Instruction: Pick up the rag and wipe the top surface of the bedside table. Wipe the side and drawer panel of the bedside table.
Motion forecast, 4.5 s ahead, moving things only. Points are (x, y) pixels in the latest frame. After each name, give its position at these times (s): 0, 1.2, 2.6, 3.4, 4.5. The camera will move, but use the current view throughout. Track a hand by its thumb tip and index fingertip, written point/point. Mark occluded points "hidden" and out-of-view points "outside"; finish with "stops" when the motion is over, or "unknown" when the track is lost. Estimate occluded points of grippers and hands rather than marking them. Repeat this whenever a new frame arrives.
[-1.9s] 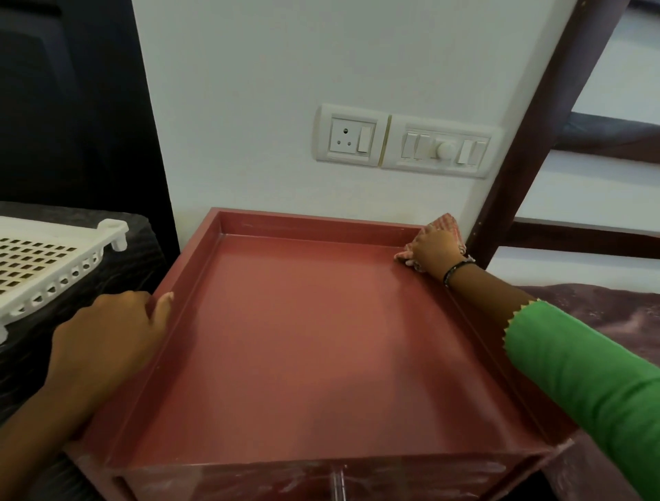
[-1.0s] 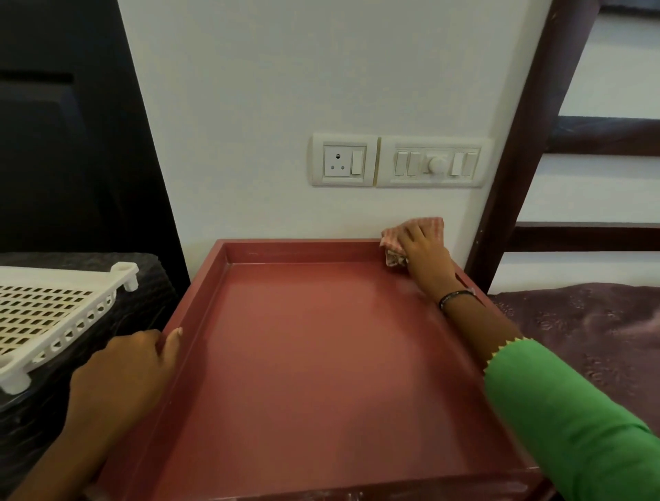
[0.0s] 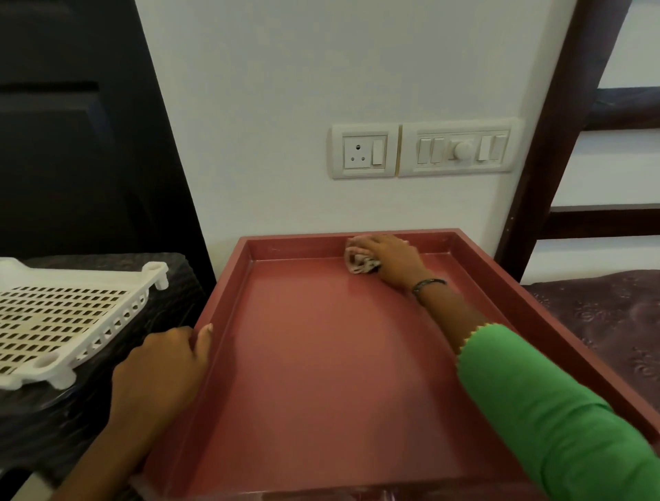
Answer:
red and beige checkered rag: (362, 257) (268, 258) (219, 391) outside outside
left hand: (205, 315)/(198, 347) (205, 316)/(194, 353) (187, 318)/(201, 310) (142, 410)/(165, 379) outside
right hand: (376, 260)/(353, 241) (278, 261)/(259, 254) (246, 378)/(218, 362) outside outside/(551, 490)

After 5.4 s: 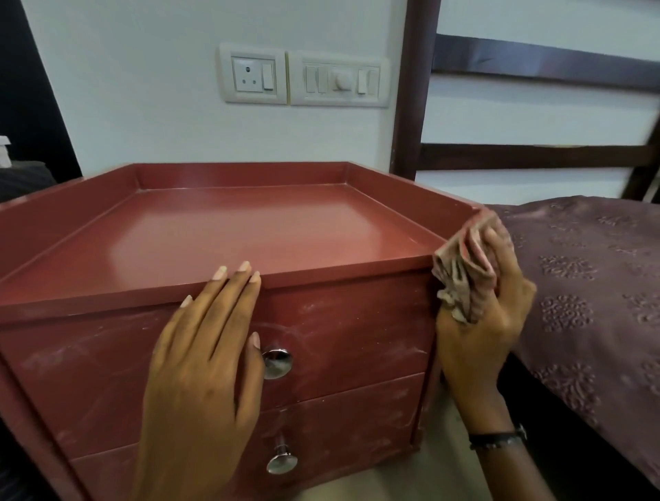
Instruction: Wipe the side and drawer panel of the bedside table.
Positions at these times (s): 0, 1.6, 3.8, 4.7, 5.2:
red and beige checkered rag: (469, 267) (375, 210) hidden (266, 205) (143, 277)
right hand: (465, 285)/(477, 235) (379, 225)/(372, 228) unknown

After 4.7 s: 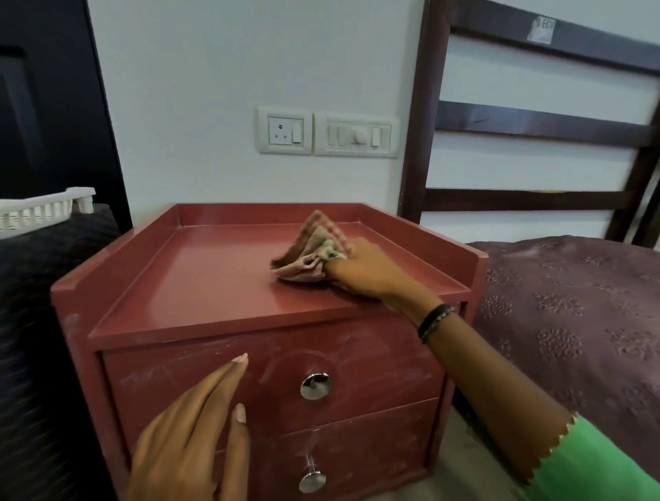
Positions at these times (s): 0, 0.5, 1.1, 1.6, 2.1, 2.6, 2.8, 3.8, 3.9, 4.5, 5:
red and beige checkered rag: (312, 251) (232, 312) (451, 341) (333, 370) (414, 425) (410, 385) (419, 395) (367, 371) (368, 405) (354, 361) (322, 335)
right hand: (324, 265)/(327, 278) (272, 317)/(269, 321) (461, 353)/(450, 330) (352, 369)/(344, 346) (419, 435)/(409, 407) (405, 398)/(405, 373) (417, 395)/(415, 368) (356, 375)/(350, 361) (358, 400)/(347, 387) (344, 365)/(330, 353) (312, 349)/(287, 347)

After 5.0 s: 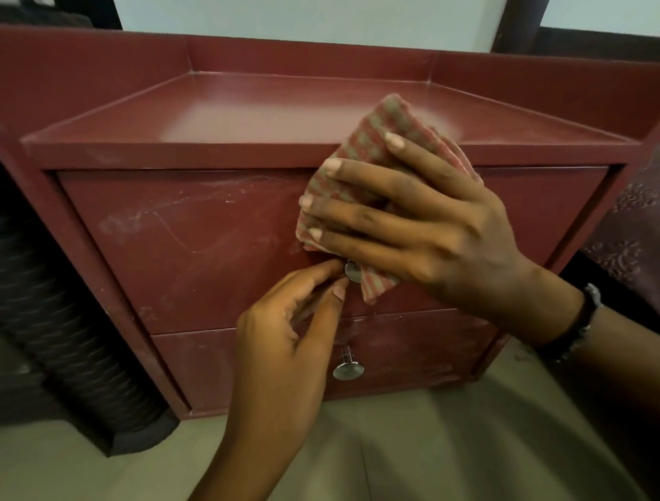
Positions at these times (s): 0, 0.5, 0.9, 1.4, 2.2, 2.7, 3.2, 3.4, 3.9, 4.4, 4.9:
red and beige checkered rag: (384, 191) (380, 198) (254, 235) (202, 263) (146, 284) (20, 153) (52, 212) (24, 208) (52, 164) (92, 257) (125, 282)
left hand: (344, 285)/(354, 258) (309, 294)/(318, 263) (178, 302)/(189, 272) (48, 289)/(47, 264) outside outside outside outside (12, 301)/outside outside outside/(59, 245)
right hand: (366, 212)/(329, 204) (372, 214)/(327, 208) (243, 251)/(196, 230) (190, 271)/(151, 248) (124, 269)/(105, 258) (1, 145)/outside (33, 209)/outside (12, 211)/outside (62, 169)/(20, 117) (75, 275)/(72, 259) (132, 273)/(74, 237)

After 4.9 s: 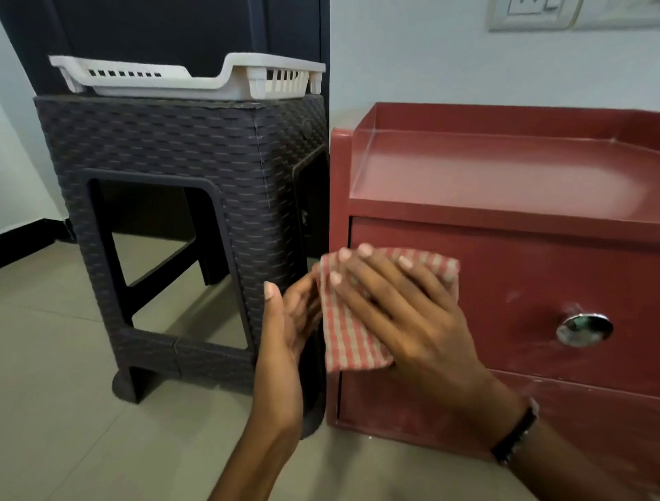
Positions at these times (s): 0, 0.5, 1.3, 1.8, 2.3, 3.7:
red and beige checkered rag: (373, 302) (377, 306) (447, 390) (441, 290) (506, 284) outside
left hand: (274, 288)/(330, 266) (285, 310)/(340, 291) (400, 301)/(337, 235) (386, 280)/(378, 217) (361, 280)/(361, 220) (375, 298)/(398, 236)
right hand: (377, 295)/(347, 262) (370, 306)/(352, 285) (440, 371)/(420, 350) (438, 277)/(413, 259) (480, 272)/(477, 245) (626, 324)/(627, 309)

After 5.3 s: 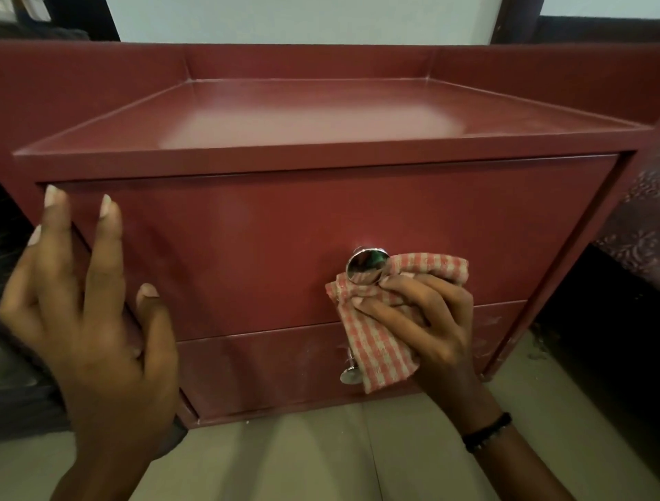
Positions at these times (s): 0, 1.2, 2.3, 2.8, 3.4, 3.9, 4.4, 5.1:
red and beige checkered rag: (390, 315) (422, 332) (230, 417) (180, 383) (170, 378) (199, 401) (221, 431) (239, 420)
left hand: (130, 287)/(86, 221) (133, 364)/(84, 305) (127, 404)/(132, 349) (133, 410)/(137, 369) (179, 393)/(192, 359) (146, 432)/(174, 405) (116, 426)/(175, 402) (132, 429)/(183, 401)
right hand: (367, 307)/(369, 285) (419, 333)/(409, 312) (241, 413)/(200, 404) (188, 397)/(150, 377) (174, 394)/(139, 369) (203, 402)/(168, 390) (220, 436)/(185, 421) (234, 440)/(202, 420)

